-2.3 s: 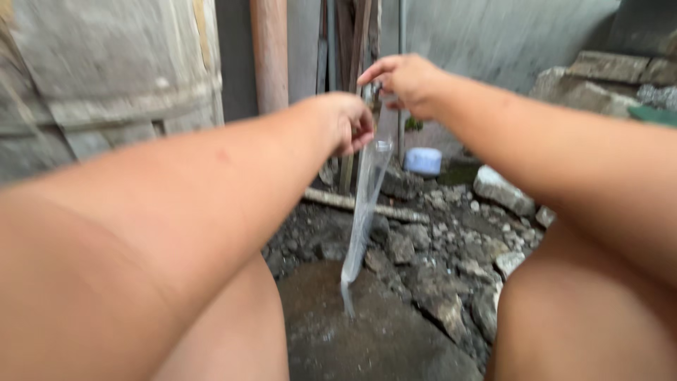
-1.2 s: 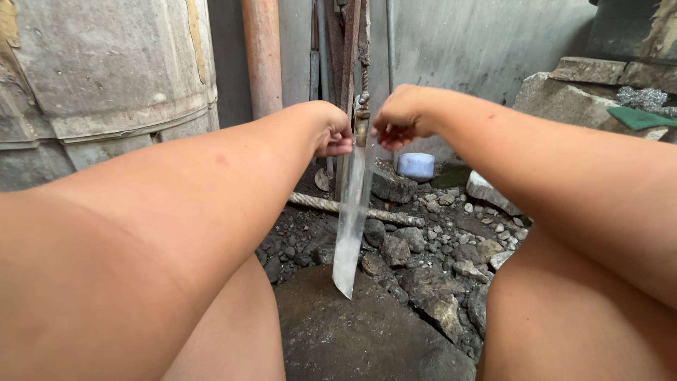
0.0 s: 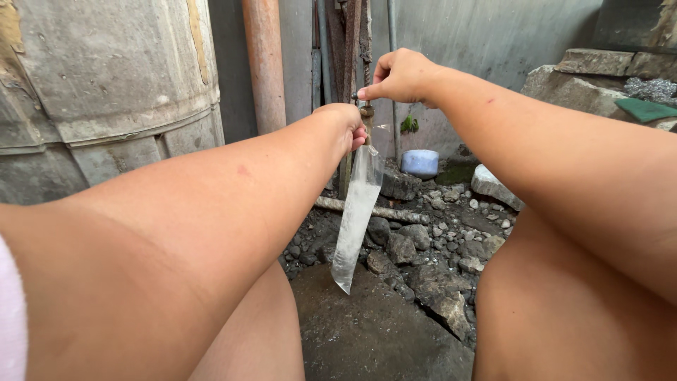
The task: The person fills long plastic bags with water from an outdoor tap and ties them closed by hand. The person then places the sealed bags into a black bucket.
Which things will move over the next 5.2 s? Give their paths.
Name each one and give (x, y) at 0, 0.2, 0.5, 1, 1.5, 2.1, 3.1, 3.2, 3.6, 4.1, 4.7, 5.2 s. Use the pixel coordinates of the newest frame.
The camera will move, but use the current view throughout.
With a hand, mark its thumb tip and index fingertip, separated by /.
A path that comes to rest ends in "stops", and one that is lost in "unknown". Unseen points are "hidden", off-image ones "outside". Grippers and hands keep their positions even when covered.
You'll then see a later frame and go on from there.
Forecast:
long clear plastic bag: (357, 217) (353, 219) (351, 218) (356, 216) (351, 218) (352, 219) (355, 196) (353, 193) (337, 196) (345, 208) (359, 212) (358, 190)
left hand: (354, 123)/(362, 124) (353, 122)/(360, 124) (354, 124)/(360, 122) (356, 123)/(362, 123) (359, 123)/(363, 122) (356, 127)/(358, 126) (350, 25)/(356, 57) (339, 16)/(358, 61) (380, 78)/(391, 117) (378, 79)/(395, 84) (383, 82)/(391, 108) (367, 57)/(386, 71)
right hand: (361, 100)/(382, 91) (357, 98)/(382, 91) (357, 98)/(381, 92) (360, 89)/(368, 96) (356, 98)/(362, 96) (369, 90)/(370, 92) (372, 56)/(368, 61) (372, 31)/(370, 38) (354, 30)/(357, 40) (357, 34)/(337, 75) outside/(444, 0) (352, 184)/(329, 156)

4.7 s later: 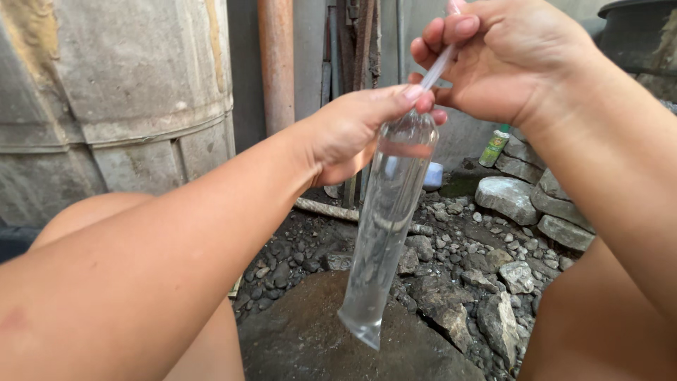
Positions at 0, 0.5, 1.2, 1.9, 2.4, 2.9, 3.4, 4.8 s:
long clear plastic bag: (387, 212) (381, 192) (352, 213) (343, 208) (360, 202) (356, 186) (369, 196) (484, 183)
left hand: (417, 93)/(422, 117) (398, 70)/(415, 84) (295, 84)/(307, 84) (293, 74)/(300, 77) (314, 61)/(317, 59) (324, 37)/(337, 40) (356, 21)/(366, 30) (565, 88)/(559, 87)
right hand: (451, 0)/(479, 24) (388, 184)/(356, 160) (420, 280)/(385, 284) (416, 296)/(381, 292) (420, 293)/(399, 330) (393, 309)/(385, 287) (381, 317)/(392, 337) (627, 139)/(587, 140)

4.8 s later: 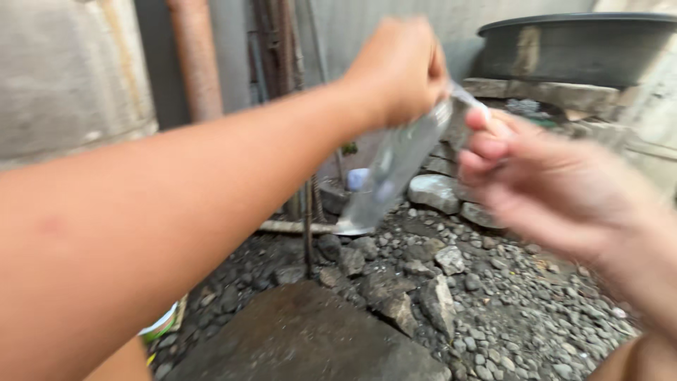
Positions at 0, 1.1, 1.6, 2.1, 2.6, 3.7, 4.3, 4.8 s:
long clear plastic bag: (394, 167) (475, 207) (344, 204) (314, 239) (183, 230) outside outside outside
left hand: (439, 86)/(435, 86) (391, 32)/(397, 28) (337, 127)/(338, 126) (310, 130)/(328, 137) (136, 85)/(153, 79) outside outside outside
right hand: (476, 118)/(453, 122) (422, 64)/(408, 54) (354, 103)/(346, 106) (327, 120)/(335, 119) (113, 84)/(129, 91) outside outside outside

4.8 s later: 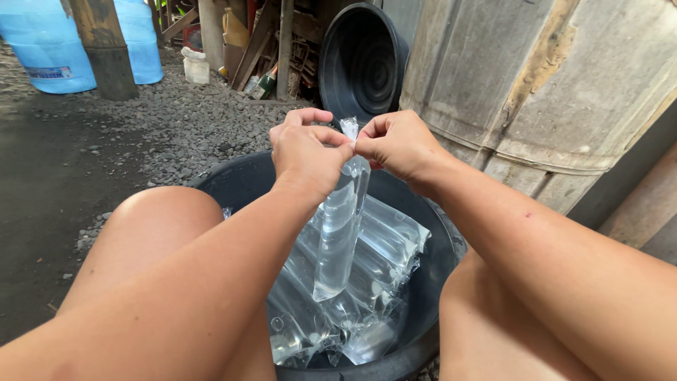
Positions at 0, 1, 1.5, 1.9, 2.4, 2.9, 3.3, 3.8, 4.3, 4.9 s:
long clear plastic bag: (341, 222) (333, 225) (337, 219) (344, 223) (348, 225) (352, 219) (379, 242) (351, 248) (343, 237) (343, 237)
left hand: (353, 152)/(348, 148) (337, 147)/(337, 152) (333, 142)/(334, 144) (344, 160)/(343, 164) (356, 155)/(362, 159) (372, 149)/(380, 158) (402, 233)/(399, 219) (350, 242)/(330, 236) (384, 277)/(390, 232) (364, 339)/(358, 337)
right hand: (355, 148)/(360, 149) (345, 146)/(346, 149) (345, 133)/(334, 138) (350, 120)/(341, 132) (358, 111)/(353, 127) (386, 66)/(378, 75) (450, 86)/(446, 82) (457, 139)/(452, 130) (473, 138)/(465, 136) (482, 161)/(473, 160)

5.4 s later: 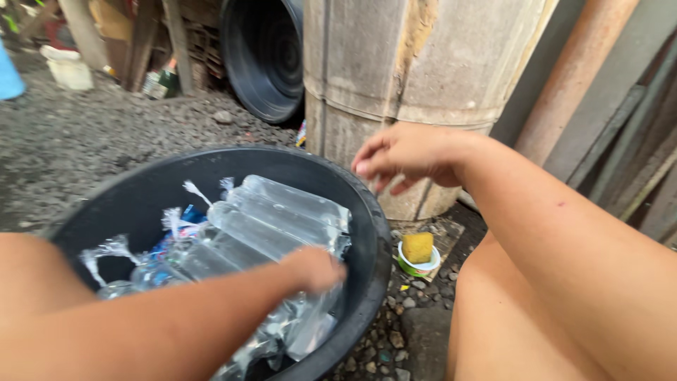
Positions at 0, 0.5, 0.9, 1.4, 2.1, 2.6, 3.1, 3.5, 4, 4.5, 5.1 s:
long clear plastic bag: (314, 312) (294, 197) (285, 170) (352, 33) (608, 128) outside outside outside (632, 287) (644, 277) (675, 287)
left hand: (342, 272)/(329, 275) (305, 110)/(298, 128) (290, 112)/(292, 115) (346, 133)/(337, 118) (668, 102)/(624, 93) outside outside outside outside outside outside
right hand: (360, 169)/(356, 170) (292, 170)/(294, 173) (323, 73)/(299, 131) outside/(375, 11) outside outside outside outside outside outside outside

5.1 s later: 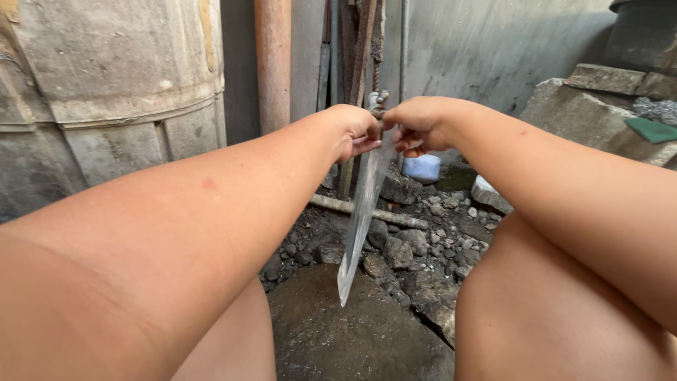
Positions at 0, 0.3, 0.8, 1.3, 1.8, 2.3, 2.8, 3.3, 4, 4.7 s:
long clear plastic bag: (362, 212) (361, 213) (361, 217) (365, 220) (363, 218) (367, 216) (363, 217) (366, 216) (363, 219) (367, 235)
left hand: (379, 137)/(377, 130) (378, 140)/(377, 129) (359, 143)/(354, 145) (372, 137)/(376, 141) (375, 137)/(377, 138) (375, 138)/(375, 136) (375, 137)/(376, 134) (377, 136)/(379, 134) (376, 136)/(377, 134) (369, 150)/(371, 152)
right hand: (386, 119)/(384, 126) (387, 144)/(393, 145) (385, 129)/(392, 136) (397, 136)/(399, 139) (389, 107)/(382, 94) (383, 106)/(395, 97) (372, 95)/(394, 95) (391, 101)/(383, 96) (374, 94)/(381, 93) (415, 180)/(407, 184)

